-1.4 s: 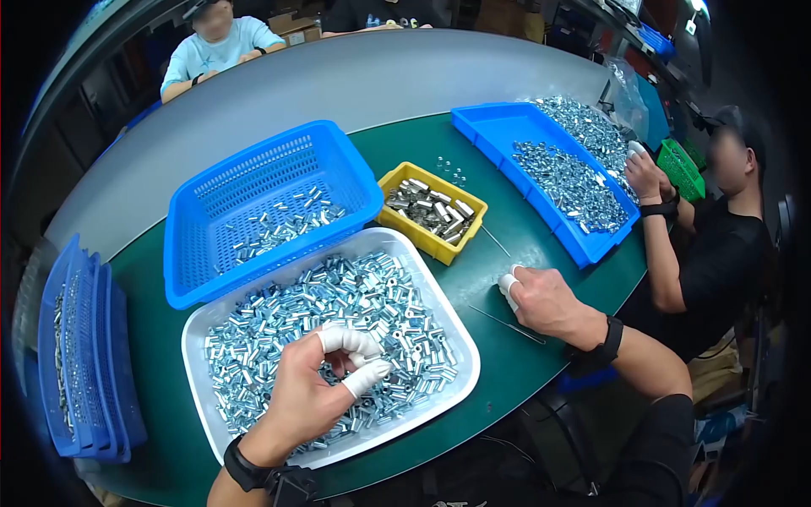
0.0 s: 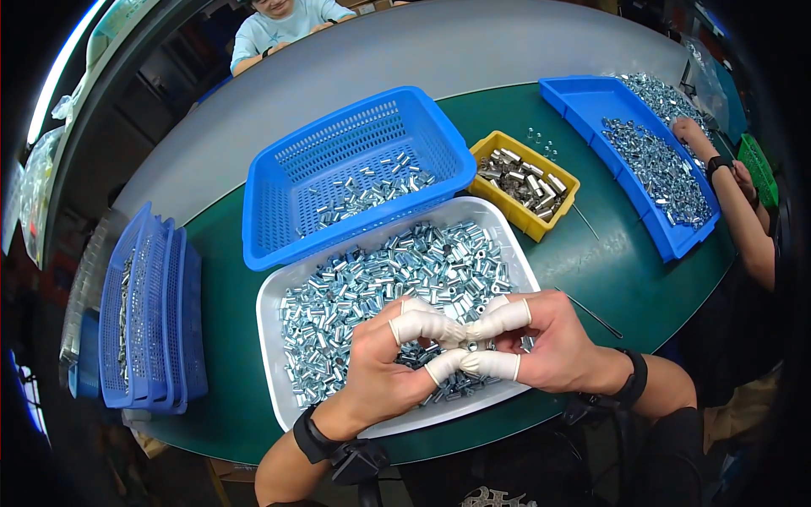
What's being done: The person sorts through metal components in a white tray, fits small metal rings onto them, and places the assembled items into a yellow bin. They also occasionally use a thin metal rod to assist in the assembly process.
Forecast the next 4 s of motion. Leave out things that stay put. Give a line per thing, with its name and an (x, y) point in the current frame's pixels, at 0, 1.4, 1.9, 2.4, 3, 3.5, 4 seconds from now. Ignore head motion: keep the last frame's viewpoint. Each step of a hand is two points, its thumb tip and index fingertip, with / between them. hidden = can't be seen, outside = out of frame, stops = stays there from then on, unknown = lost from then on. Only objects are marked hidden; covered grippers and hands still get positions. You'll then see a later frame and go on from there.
small bunch of silver metal sleeves: (471, 345) (493, 410) (495, 356) hidden hidden hidden hidden
left hand: (464, 358)/(457, 333) (381, 303)/(372, 277) (385, 299)/(375, 286) (397, 297)/(384, 279) (386, 299)/(378, 282) (363, 286)/(360, 275) (377, 299)/(368, 286)
right hand: (467, 369)/(457, 337) (496, 416)/(494, 396) (499, 373)/(492, 347) (435, 167)/(444, 158) (416, 280)/(406, 272) (388, 289)/(399, 283) (410, 289)/(413, 285)

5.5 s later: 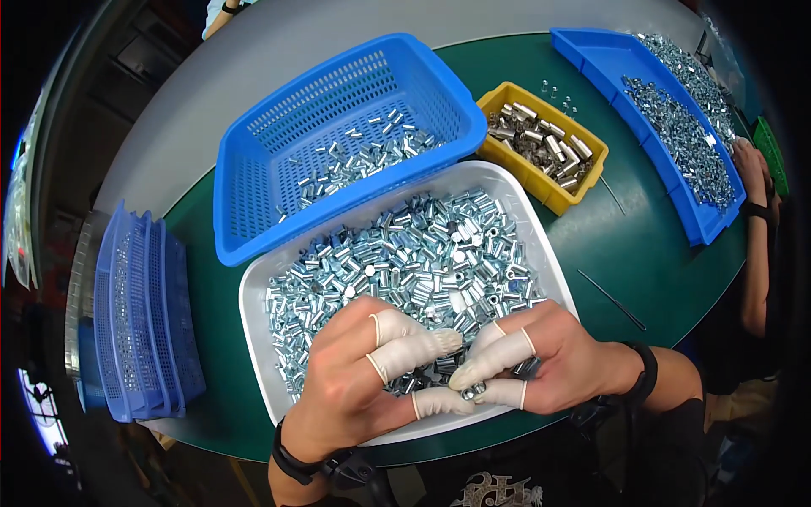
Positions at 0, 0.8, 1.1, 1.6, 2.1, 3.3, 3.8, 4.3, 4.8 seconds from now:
small bunch of silver metal sleeves: (473, 392) (476, 416) (475, 412) (472, 383) (417, 120) hidden hidden hidden hidden
small bunch of silver metal sleeves: hidden hidden hidden hidden hidden (473, 346) (463, 333) (468, 404) (475, 426)
left hand: (457, 392)/(449, 339) (379, 322)/(365, 286) (382, 322)/(368, 285) (377, 307)/(370, 281) (381, 297)/(381, 281) (397, 302)/(393, 285) (443, 351)/(451, 327) (457, 417)/(462, 342) (387, 330)/(374, 280)
right hand: (480, 390)/(457, 383) (491, 415)/(465, 402) (490, 414)/(464, 398) (481, 392)/(467, 376) (428, 111)/(423, 95) (482, 360)/(482, 339) (469, 341)/(452, 320) (479, 408)/(456, 395) (483, 433)/(459, 420)

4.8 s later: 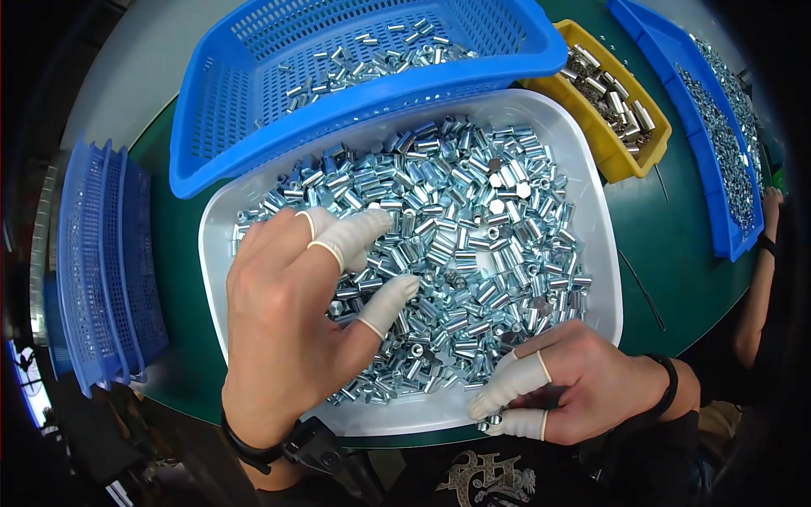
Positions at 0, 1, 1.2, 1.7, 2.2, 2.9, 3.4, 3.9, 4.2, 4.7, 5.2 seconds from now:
small bunch of silver metal sleeves: (489, 422) (496, 387) (521, 252) hidden hidden hidden hidden hidden hidden hidden hidden
small bunch of silver metal sleeves: hidden hidden hidden hidden hidden hidden (440, 272) (461, 281) (472, 279) (477, 310) (498, 319)
left hand: (392, 291)/(385, 224) (401, 283)/(387, 263) (405, 277)/(388, 261) (401, 270)/(378, 260) (397, 261)/(381, 248) (392, 256)/(382, 236) (423, 288)/(426, 268) (443, 300)/(452, 275) (444, 301)/(459, 274) (454, 319)/(464, 302) (480, 336)/(491, 318)
right hand: (497, 429)/(472, 413) (505, 407)/(485, 383) (508, 290)/(486, 237) (462, 32)/(458, 10) (458, 232)/(431, 212) (456, 256)/(444, 236) (439, 286)/(439, 261) (463, 288)/(458, 269) (478, 281)/(469, 260) (483, 317)/(471, 300) (506, 319)/(481, 307)

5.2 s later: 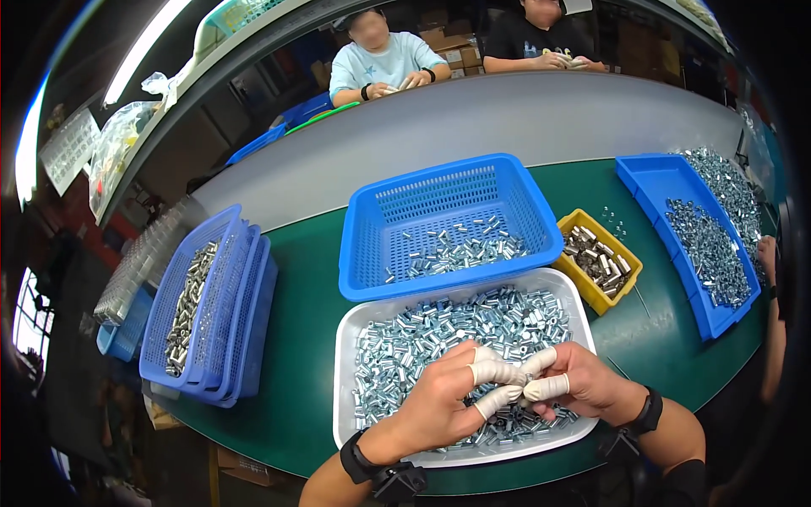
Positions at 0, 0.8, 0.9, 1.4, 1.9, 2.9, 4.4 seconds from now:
small bunch of silver metal sleeves: (522, 388) (525, 412) (525, 415) (526, 429) (529, 449) (534, 447) (540, 436)
left hand: (512, 395)/(517, 381) (511, 409)/(532, 380) (517, 420)/(539, 388) (456, 370)/(462, 340) (460, 390)/(461, 364) (455, 388)/(459, 359) (461, 378)/(461, 363)
right hand: (527, 390)/(514, 386) (519, 410)/(510, 402) (519, 412)/(510, 404) (525, 439)/(521, 417) (538, 458)/(533, 439) (537, 456)/(528, 432) (537, 451)/(537, 432)

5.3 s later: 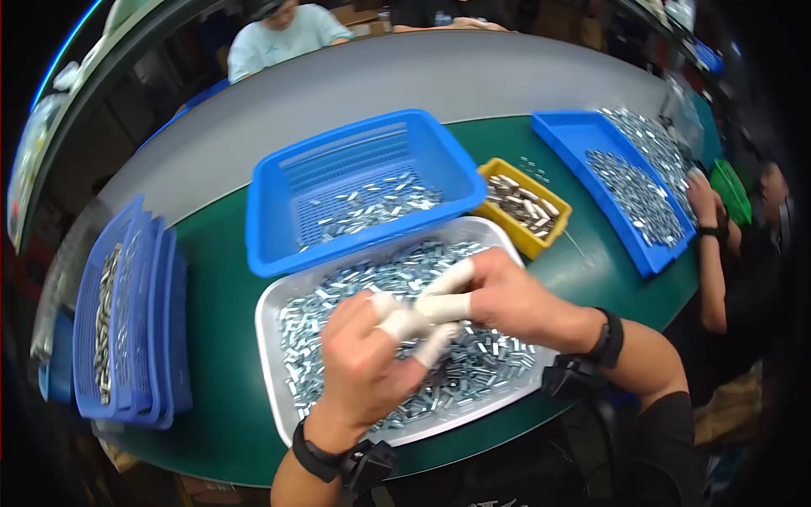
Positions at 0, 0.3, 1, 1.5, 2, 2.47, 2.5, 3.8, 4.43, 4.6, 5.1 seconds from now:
thin metal rod with looped end: hidden (574, 323) (574, 323) (574, 328) (573, 335) (586, 326) (587, 326) (581, 314) (584, 302) (581, 314) (586, 311)
single silver metal sleeve: hidden hidden hidden (431, 326) (530, 333) (552, 323) (553, 323) (551, 317) (559, 306) (566, 318) (564, 316)
left hand: (444, 335)/(428, 319) (434, 333)/(416, 324) (415, 335)/(428, 317) (422, 334)/(432, 319) (515, 344)/(524, 324) (544, 334)/(557, 313) (545, 334)/(558, 312) (554, 304)/(537, 324) (564, 302)/(547, 319) stops
right hand: (422, 305)/(416, 307) (425, 316)/(412, 318) (444, 339)/(429, 337) (576, 332)/(564, 308) (591, 343)/(582, 332) (599, 338)/(590, 328) (599, 338)/(591, 327) (586, 329)/(575, 312) (590, 319)/(581, 303) stops

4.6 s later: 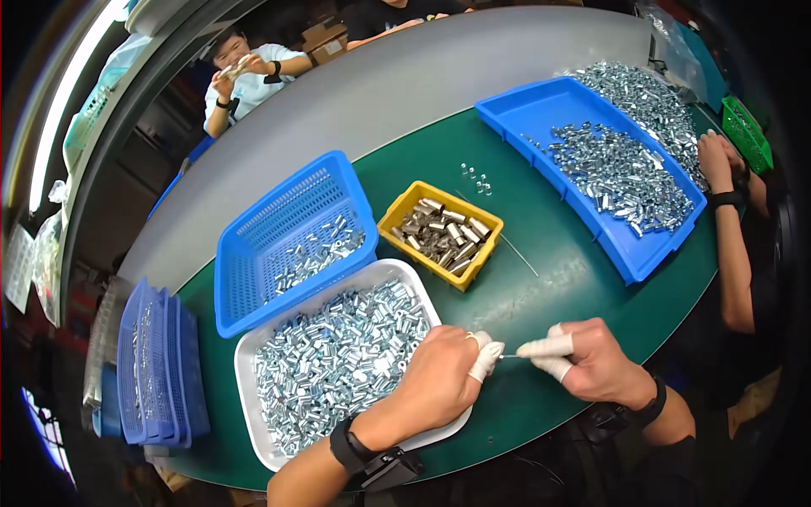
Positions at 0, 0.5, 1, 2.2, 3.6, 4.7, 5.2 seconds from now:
thin metal rod with looped end: (512, 356) (513, 356) (529, 334) (575, 307) (566, 304) stops
single silver metal sleeve: (499, 357) (495, 357) (513, 333) hidden (523, 425) (534, 433) (530, 428)
left hand: (492, 343)/(480, 361) (496, 344)/(476, 364) (514, 319)/(493, 346) (518, 314)/(490, 324) (510, 428)/(515, 404) (389, 350)/(383, 329) (385, 350)/(379, 330)
right hand: (538, 358)/(518, 347) (534, 354)/(518, 345) (551, 343)/(535, 331) (583, 317)/(573, 310) (529, 424)/(526, 397) (538, 433)/(534, 424) (536, 427)/(530, 418)

